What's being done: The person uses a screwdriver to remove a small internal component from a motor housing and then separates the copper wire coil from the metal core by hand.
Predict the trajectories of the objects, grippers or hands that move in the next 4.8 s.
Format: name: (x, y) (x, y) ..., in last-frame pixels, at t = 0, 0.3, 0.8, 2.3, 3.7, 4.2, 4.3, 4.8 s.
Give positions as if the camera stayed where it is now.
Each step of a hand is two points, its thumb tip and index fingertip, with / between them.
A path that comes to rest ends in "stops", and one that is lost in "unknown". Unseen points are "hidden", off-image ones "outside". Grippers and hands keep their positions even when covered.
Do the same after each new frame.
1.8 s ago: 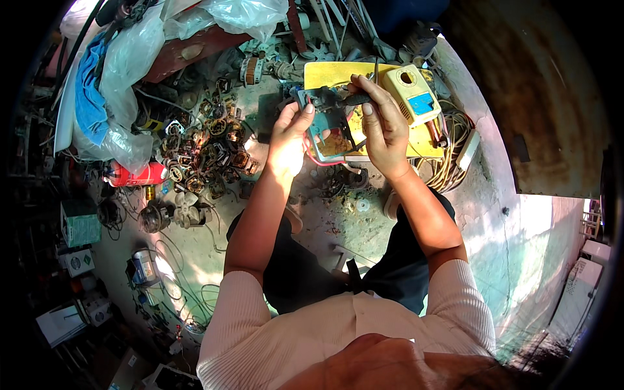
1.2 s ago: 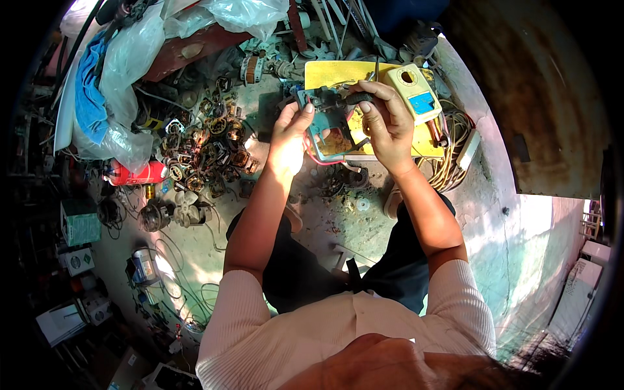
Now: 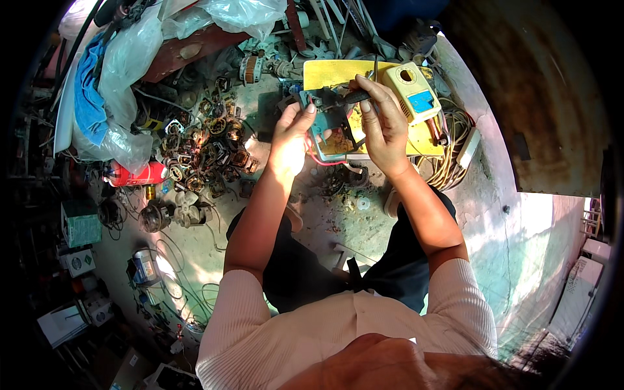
teal plastic housing plate: (329, 125) (329, 125) (330, 126) (333, 128) (305, 118) (302, 120) (303, 119) (298, 117)
small dark-handled screwdriver: (351, 99) (352, 99) (351, 101) (353, 102) (371, 123) (365, 111) (366, 108) (351, 93)
small round gray component: hidden hidden hidden (337, 103) (303, 93) (310, 97) stops
joined red and yellow wires: (331, 163) (332, 164) (332, 165) (334, 169) (306, 158) (300, 162) (299, 161) (296, 159)
left hand: (310, 104)/(316, 102) (311, 104)/(317, 103) (312, 106)/(319, 103) (316, 108)/(324, 105) (278, 97)/(289, 96) (283, 100)/(291, 97) stops
right hand: (357, 102)/(357, 82) (360, 103)/(360, 81) (363, 103)/(361, 81) (363, 102)/(360, 83) (372, 109)/(370, 104) (381, 83)/(382, 97) (380, 82)/(379, 94) (360, 99)/(351, 93)

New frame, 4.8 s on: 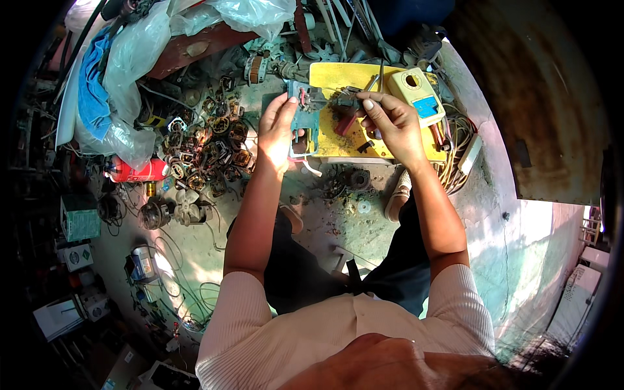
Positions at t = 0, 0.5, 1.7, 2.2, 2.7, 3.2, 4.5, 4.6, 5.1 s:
teal plastic housing plate: (303, 119) (298, 108) (302, 102) (305, 102) (305, 101) (306, 100) (306, 110) (318, 123) (338, 143)
small dark-handled screwdriver: (357, 97) (343, 111) (338, 131) (339, 129) (342, 130) (341, 130) (356, 119) (362, 116) (362, 106)
small round gray component: (315, 98) (311, 95) (315, 100) (317, 101) (317, 99) (317, 100) (319, 102) (332, 107) (348, 120)
joined red and yellow wires: (300, 160) (300, 159) hidden hidden hidden hidden (314, 163) (315, 167) (330, 182)
left hand: (292, 99)/(296, 94) (312, 106)/(294, 86) (305, 116)/(288, 89) (309, 117)/(293, 90) (310, 116)/(294, 91) (310, 113)/(295, 91) (320, 115)/(306, 98) (332, 117)/(321, 104) (340, 123)/(339, 117)
right hand: (366, 103)/(357, 96) (356, 117)/(346, 112) (333, 125)/(321, 127) (338, 127)/(328, 125) (336, 124)/(324, 126) (340, 118)/(327, 135) (347, 123)/(360, 112) (353, 118)/(367, 104) (368, 111)/(368, 90)

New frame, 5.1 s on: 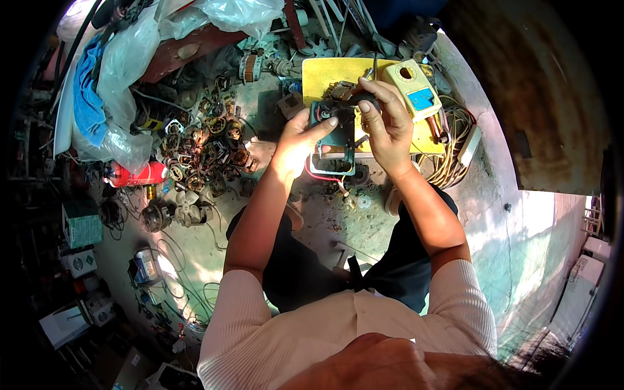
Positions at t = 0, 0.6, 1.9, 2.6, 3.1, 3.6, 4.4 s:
teal plastic housing plate: (332, 139) (339, 143) (338, 149) (320, 141) (327, 152) (324, 141) (304, 115)
small round gray component: (342, 115) (349, 121) hidden (329, 113) (341, 121) (346, 111) (384, 106)
joined red and yellow wires: (326, 178) (329, 182) (329, 182) (307, 175) (311, 181) (312, 174) (305, 155)
left hand: (334, 119)/(333, 113) (342, 127)/(341, 121) (341, 126)/(342, 115) (316, 119)/(317, 105) (330, 131)/(331, 105) (324, 126)/(323, 100) (284, 106)/(280, 81)
right hand: (361, 105)/(361, 84) (357, 103)/(361, 97) (346, 121)/(347, 114) (355, 112)/(358, 103) (343, 135)/(343, 106) (346, 125)/(349, 90) (381, 116)/(393, 97)

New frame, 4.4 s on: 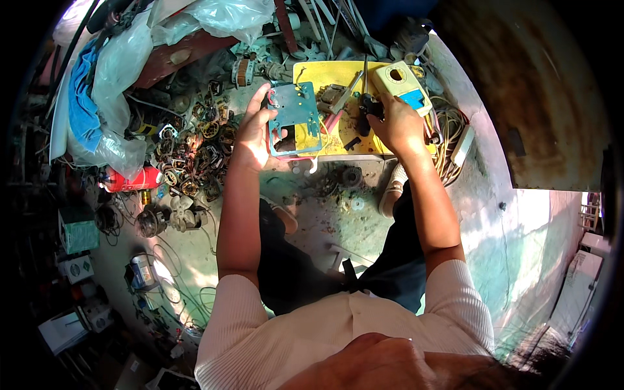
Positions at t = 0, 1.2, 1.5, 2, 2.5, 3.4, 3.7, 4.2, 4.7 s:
teal plastic housing plate: (294, 119) (324, 120) (325, 123) (326, 125) (329, 125) (325, 123) (322, 127) stops
joined red and yellow wires: (296, 159) (302, 162) (297, 166) (287, 162) (304, 116) (316, 173) (318, 182) (303, 172) (309, 182)
left hand: (275, 110)/(271, 85) (293, 108)/(304, 101) (294, 113)/(304, 106) (283, 113)/(291, 104) (308, 130)/(302, 101) (292, 109)/(292, 103) (290, 106)/(294, 104) (286, 109)/(298, 98) (292, 122)/(296, 98)
right hand: (372, 119)/(384, 99) (340, 108)/(334, 107) (338, 107)/(330, 112) (340, 109)/(330, 114) (339, 114)/(335, 119) (336, 112)/(335, 113) (334, 115)/(332, 120) (335, 111)/(333, 121) (336, 110)/(329, 118)

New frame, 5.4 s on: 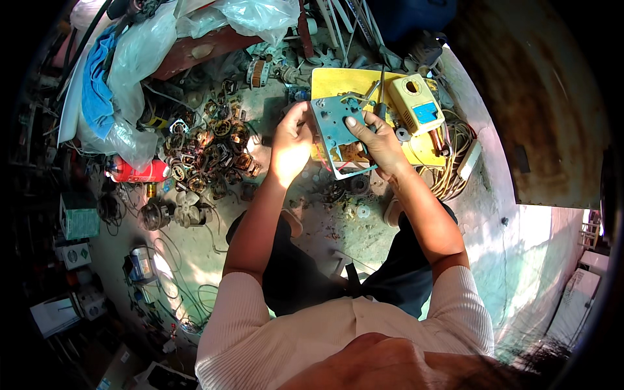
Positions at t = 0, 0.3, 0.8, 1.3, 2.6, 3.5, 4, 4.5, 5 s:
teal plastic housing plate: (341, 133) (341, 137) (339, 135) (356, 119) (459, 79) (428, 85) (500, 117) hidden hidden
yellow plastic casing with blue label: (416, 104) (416, 104) (416, 104) (416, 104) (416, 104) (414, 90) (487, 117) hidden hidden
joined red and yellow wires: (359, 164) (362, 176) (346, 175) (346, 165) (300, 155) (300, 156) (298, 154) (316, 160) (317, 165)
left hand: (309, 127)/(320, 108) (300, 125)/(315, 107) (323, 136)/(323, 109) (325, 137)/(323, 132) (253, 96)/(263, 105) (259, 96)/(267, 105) (259, 95)/(268, 104) (275, 95)/(282, 107) (274, 92)/(283, 107)
right hand: (349, 117)/(344, 118) (350, 124)/(343, 124) (345, 122)/(345, 120) (366, 106)/(359, 112) (476, 83)/(464, 80) (419, 108)/(442, 88) (492, 117)/(479, 128) (460, 120)/(468, 129) (353, 147)/(347, 138)

